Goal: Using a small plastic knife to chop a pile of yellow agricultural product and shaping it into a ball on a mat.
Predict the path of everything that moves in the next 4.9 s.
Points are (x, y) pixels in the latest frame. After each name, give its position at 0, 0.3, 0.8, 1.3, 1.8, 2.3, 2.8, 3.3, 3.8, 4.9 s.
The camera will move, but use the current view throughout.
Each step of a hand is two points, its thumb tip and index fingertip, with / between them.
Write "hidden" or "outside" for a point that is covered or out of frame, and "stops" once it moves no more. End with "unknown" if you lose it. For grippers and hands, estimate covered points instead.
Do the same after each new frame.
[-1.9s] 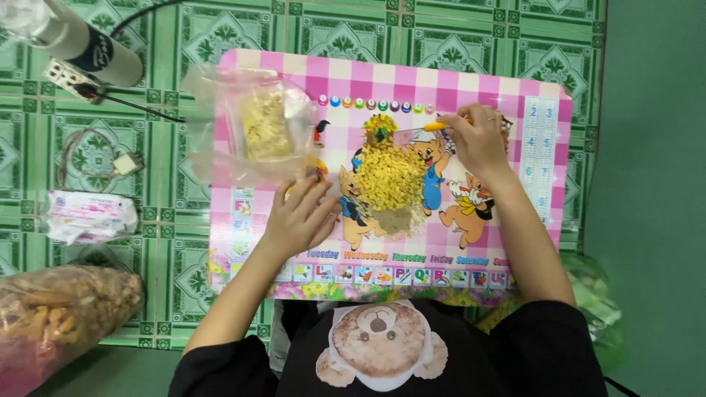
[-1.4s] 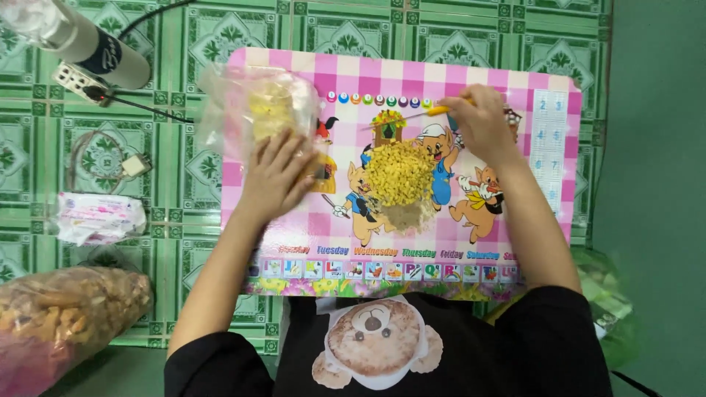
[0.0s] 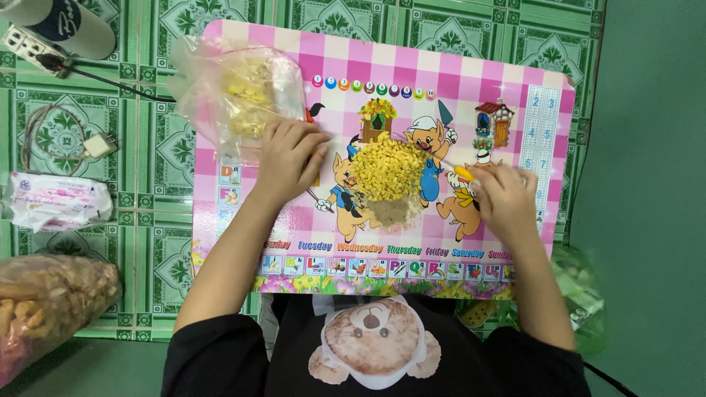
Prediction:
small knife with yellow handle: (456, 170) (451, 182) (471, 166) (466, 178) (428, 208) (462, 150) (435, 124) (416, 187) (373, 204) (394, 198)
left hand: (327, 146)/(327, 140) (330, 147)/(328, 140) (330, 148)/(328, 141) (330, 147)/(328, 142) (330, 146)/(328, 141) (330, 147)/(327, 142) (330, 148)/(327, 143) (318, 140)/(322, 137) (308, 134)/(314, 138) (308, 135)/(313, 139)
right hand: (473, 184)/(470, 172) (466, 207)/(467, 195) (481, 192)/(481, 183) (475, 203)/(475, 198) (423, 235)/(430, 213) (472, 171)/(471, 155) (456, 119)/(437, 122) (430, 212)/(426, 204) (387, 233)/(375, 217) (417, 216)/(403, 205)

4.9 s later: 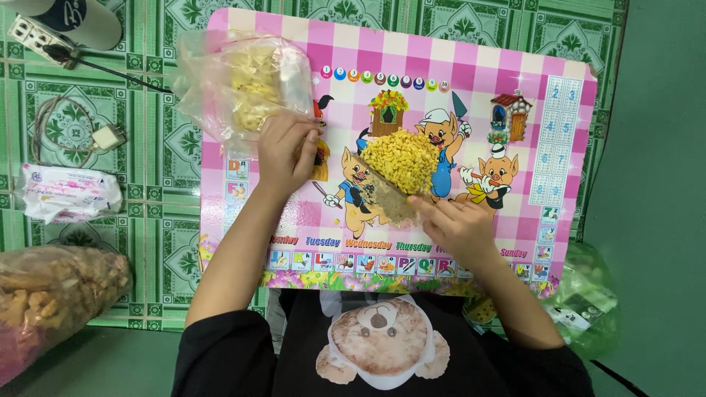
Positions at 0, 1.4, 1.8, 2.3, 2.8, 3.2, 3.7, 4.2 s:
small knife with yellow handle: (404, 195) (416, 202) (438, 209) (454, 169) (455, 167) (497, 185) (448, 189) (448, 185)
right hand: (427, 214)/(413, 203) (437, 227)/(442, 219) (469, 213)/(474, 207) (481, 159)/(483, 148) (479, 158)/(482, 146) (506, 216)/(512, 209) (446, 221)/(458, 218) (451, 214)/(462, 207)

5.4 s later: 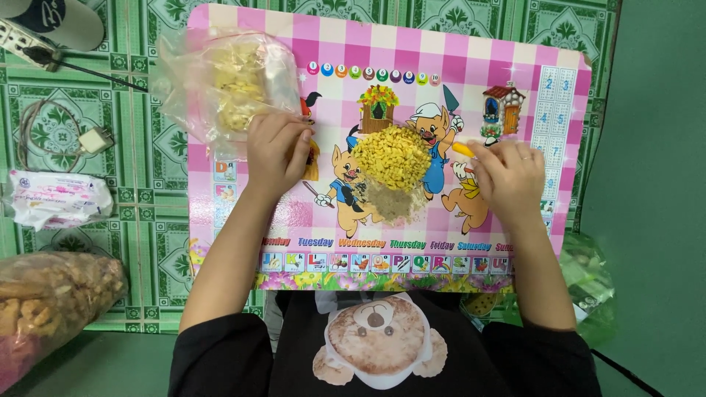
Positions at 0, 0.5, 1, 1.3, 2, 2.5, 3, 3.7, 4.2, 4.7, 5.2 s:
small knife with yellow handle: (452, 144) (457, 150) (466, 141) (476, 153) (438, 178) (437, 178) (435, 174) (439, 170) (441, 173) (430, 185) (424, 191)
right hand: (473, 157)/(472, 144) (488, 158)/(485, 149) (493, 152)/(490, 144) (497, 165)/(492, 151) (462, 199)/(454, 185) (460, 198)/(453, 186) (457, 194)/(450, 181) (458, 189)/(452, 178) (462, 193)/(455, 182) (449, 204)/(443, 192) (444, 210)/(437, 198)

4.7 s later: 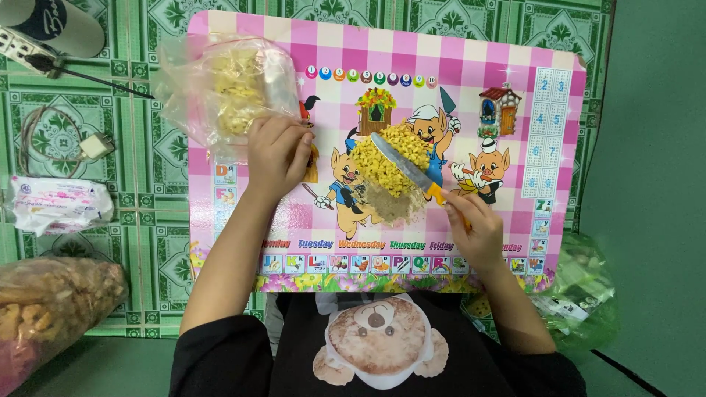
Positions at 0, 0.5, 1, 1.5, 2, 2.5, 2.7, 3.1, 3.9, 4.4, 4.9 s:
small knife with yellow handle: (428, 186) (422, 192) (424, 198) (431, 185) (425, 181) (446, 175) (425, 183) (442, 177) (410, 197) (436, 195) (457, 171)
right hand: (447, 205)/(441, 193) (443, 211)/(435, 199) (444, 217)/(438, 205) (451, 203)/(443, 194) (444, 201)/(442, 185) (465, 198)/(462, 182) (450, 204)/(441, 187) (459, 206)/(454, 184) (428, 225)/(421, 204) (457, 219)/(448, 200) (475, 201)/(473, 178)

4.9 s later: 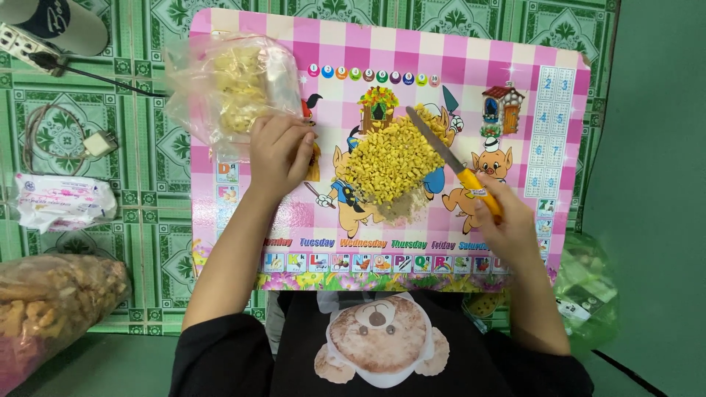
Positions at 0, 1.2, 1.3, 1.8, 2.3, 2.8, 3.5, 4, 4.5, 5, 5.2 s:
small knife with yellow handle: (459, 170) (433, 114) (441, 119) (434, 126) (447, 126) (442, 138) (445, 139) (436, 145) (421, 153) (423, 164) (419, 151)
pile of chopped yellow pieces: (395, 158) (409, 161) stops
left hand: (312, 134)/(314, 139) (438, 124)/(435, 109) (446, 130)/(444, 108) (435, 133)/(423, 129) (449, 133)/(441, 123) (452, 146)/(440, 133) (452, 147)/(442, 137) (434, 156)/(428, 142) (413, 165)/(409, 153) (417, 180)/(415, 161) (407, 162)/(404, 151)
right hand: (476, 200)/(475, 178) (432, 106)/(439, 100) (440, 114)/(447, 107) (428, 126)/(436, 113) (436, 121)/(450, 114) (440, 132)/(446, 122) (436, 131)/(448, 128) (422, 140)/(432, 134) (414, 147)/(418, 141) (416, 155)/(423, 157) (410, 141)/(414, 137)

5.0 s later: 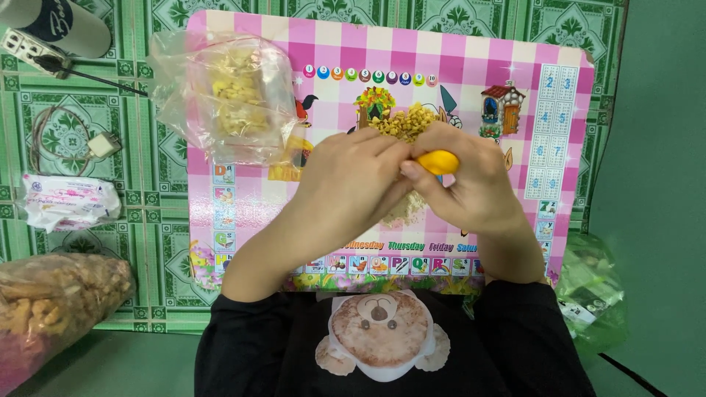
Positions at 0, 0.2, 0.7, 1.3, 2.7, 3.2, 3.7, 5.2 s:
small knife with yellow handle: (414, 165) (410, 152) (418, 155) (433, 146) (421, 135) (430, 130) (440, 133) (441, 140)
left hand: (409, 182)/(407, 162) (399, 164)/(396, 152) (407, 162)/(399, 164) (429, 159)/(428, 144) (417, 145)/(412, 131) (427, 137)/(429, 124) (437, 138)/(440, 133) (437, 149)/(441, 138)
right hand: (406, 157)/(413, 158) (400, 142)/(404, 138) (410, 153)/(407, 148) (429, 143)/(427, 133) (414, 129)/(417, 123) (427, 125)/(431, 121) (435, 131)/(437, 122) (436, 136)/(437, 128)

